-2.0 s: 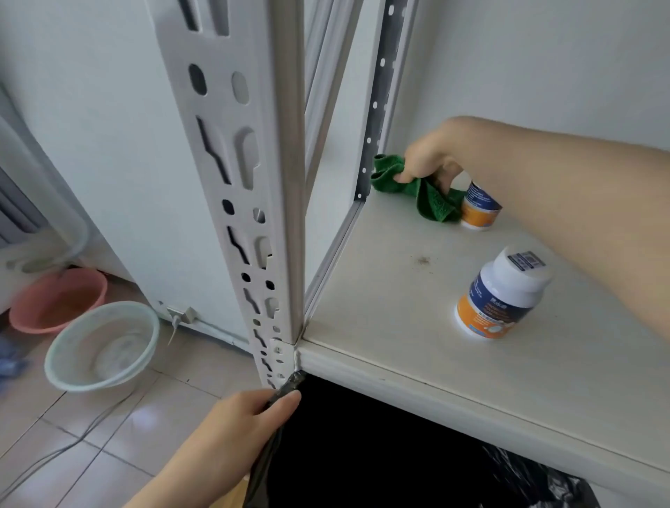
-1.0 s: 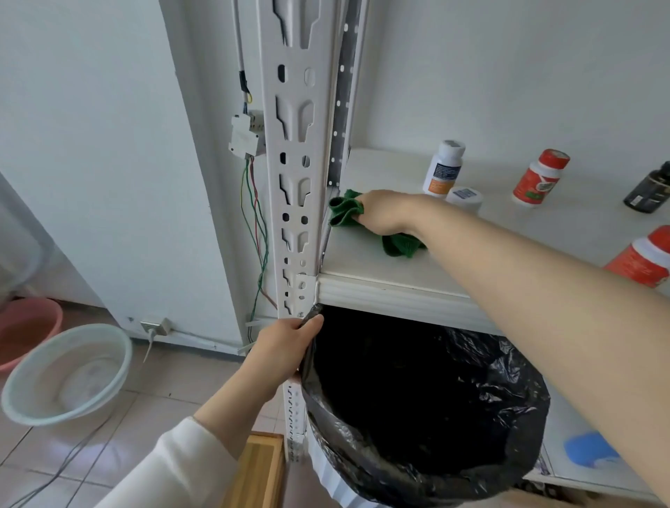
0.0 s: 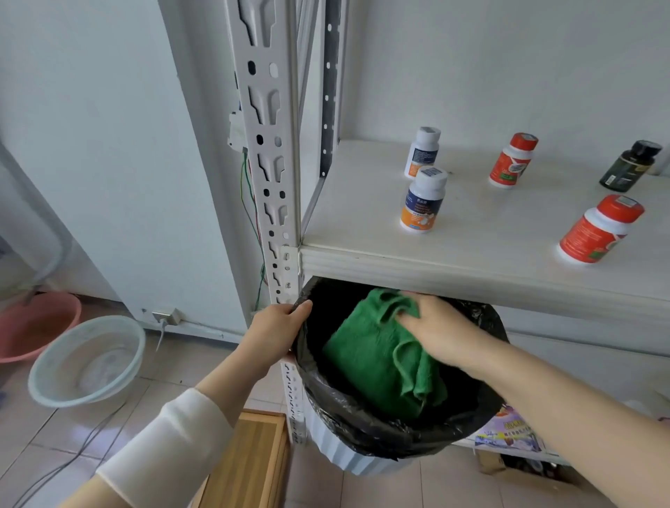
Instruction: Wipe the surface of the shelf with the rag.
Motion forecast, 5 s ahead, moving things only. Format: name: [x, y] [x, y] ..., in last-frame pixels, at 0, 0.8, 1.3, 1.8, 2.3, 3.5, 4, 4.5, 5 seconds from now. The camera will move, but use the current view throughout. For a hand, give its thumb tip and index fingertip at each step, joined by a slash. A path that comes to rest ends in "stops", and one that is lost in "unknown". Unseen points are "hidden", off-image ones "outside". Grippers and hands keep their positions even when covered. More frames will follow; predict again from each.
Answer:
green rag: [385, 352] [538, 129] [488, 156] [458, 173] [463, 182] [480, 240] [525, 348] outside outside
trash bin with black liner: [398, 372] [451, 358] [455, 342] [451, 337] [462, 347] [473, 355] [521, 403] outside outside
left hand: [309, 296]/[305, 319] [364, 286]/[370, 305] [367, 287]/[377, 301] [369, 287]/[380, 301] [372, 285]/[383, 300] [387, 291]/[396, 309] [428, 325]/[429, 348] [583, 367]/[593, 389] [646, 362]/[637, 383]
right hand: [388, 309]/[374, 304] [544, 96]/[526, 105] unknown

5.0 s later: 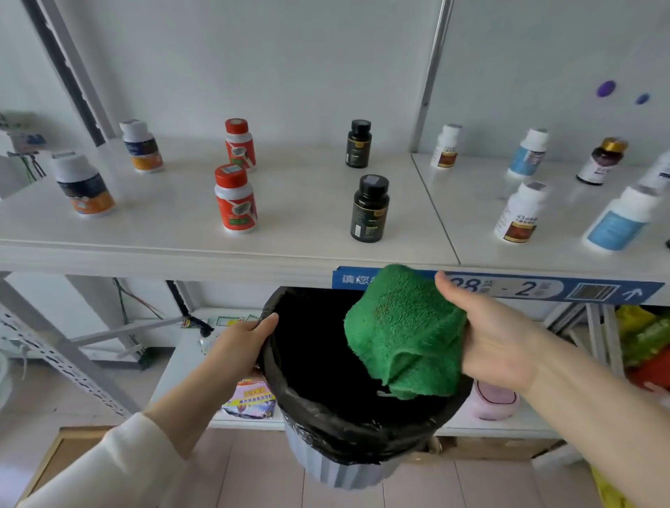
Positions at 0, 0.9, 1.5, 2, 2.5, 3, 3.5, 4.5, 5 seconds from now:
green rag: [406, 332] [357, 177] [317, 179] [311, 204] [298, 212] [301, 233] [376, 335] [667, 318] outside
trash bin with black liner: [361, 382] [335, 331] [338, 324] [339, 343] [340, 347] [339, 349] [364, 374] [604, 388] outside
left hand: [278, 314]/[285, 335] [247, 290]/[256, 312] [248, 286]/[260, 301] [254, 285]/[263, 303] [256, 287]/[264, 305] [257, 291]/[265, 308] [293, 309]/[298, 328] [507, 316]/[514, 333] outside/[669, 349]
right hand: [430, 271]/[397, 291] [344, 166]/[351, 173] [291, 168]/[308, 165] [283, 182]/[299, 192] [285, 210]/[308, 222] [291, 230]/[301, 226] [375, 288]/[365, 306] outside/[615, 285] outside

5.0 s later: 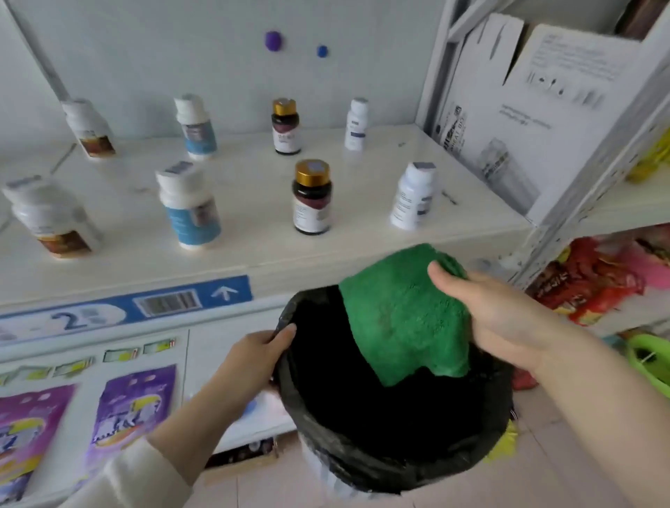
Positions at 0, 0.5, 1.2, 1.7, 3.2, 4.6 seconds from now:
green rag: [408, 314] [599, 194] [458, 110] [408, 138] [525, 260] [464, 208]
trash bin with black liner: [393, 393] [500, 345] [488, 309] [471, 296] [492, 344] [491, 344]
left hand: [295, 323]/[303, 343] [399, 293]/[407, 309] [386, 281]/[397, 298] [384, 285]/[395, 306] [395, 287]/[407, 306] [391, 288]/[400, 304]
right hand: [414, 270]/[399, 272] [639, 143]/[591, 150] [478, 64]/[467, 82] [405, 125]/[409, 135] [529, 212]/[503, 232] [460, 218]/[454, 186]

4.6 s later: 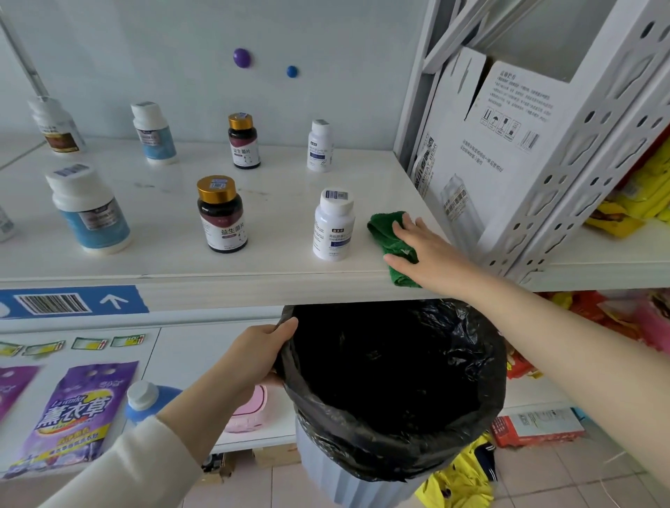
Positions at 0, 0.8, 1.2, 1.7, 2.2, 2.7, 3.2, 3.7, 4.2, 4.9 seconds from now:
green rag: [394, 243] [302, 184] [276, 189] [206, 189] [138, 179] [70, 176] [32, 181] [23, 182] outside outside
trash bin with black liner: [393, 396] [287, 365] [242, 365] [147, 364] [87, 364] outside outside outside outside outside
left hand: [297, 318]/[307, 336] [179, 324]/[197, 337] [120, 325]/[141, 338] [20, 328]/[42, 342] outside outside outside outside outside outside
right hand: [384, 253]/[389, 218] [309, 197]/[297, 171] [267, 195]/[259, 166] [195, 197]/[187, 164] [139, 189]/[124, 158] [70, 183]/[57, 152] [28, 192]/[9, 163] outside/[9, 153] outside outside

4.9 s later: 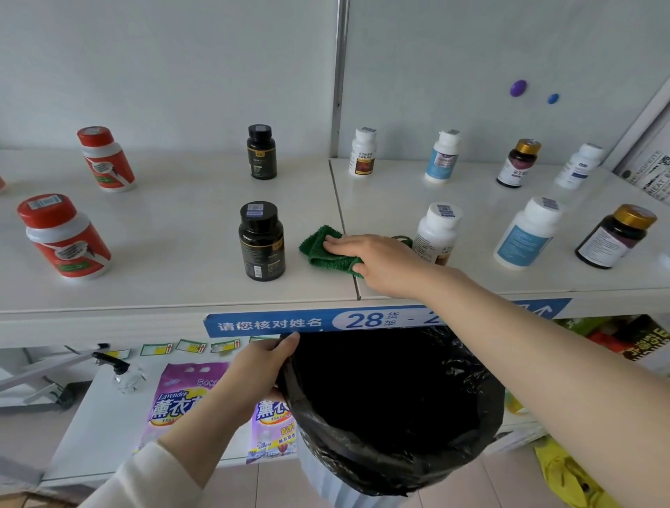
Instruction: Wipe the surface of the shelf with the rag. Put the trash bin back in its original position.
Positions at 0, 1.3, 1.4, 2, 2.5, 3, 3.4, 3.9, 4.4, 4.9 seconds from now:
green rag: [337, 251] [389, 457] [356, 443] outside outside outside outside outside outside outside
trash bin with black liner: [389, 414] [356, 439] [345, 457] outside outside outside outside outside stops
left hand: [297, 332]/[300, 344] [255, 422]/[269, 436] [235, 454]/[251, 465] outside outside outside outside outside outside outside
right hand: [360, 259]/[321, 237] [370, 406]/[345, 391] [352, 424]/[332, 402] outside outside outside outside outside [120, 491]/[118, 493] outside

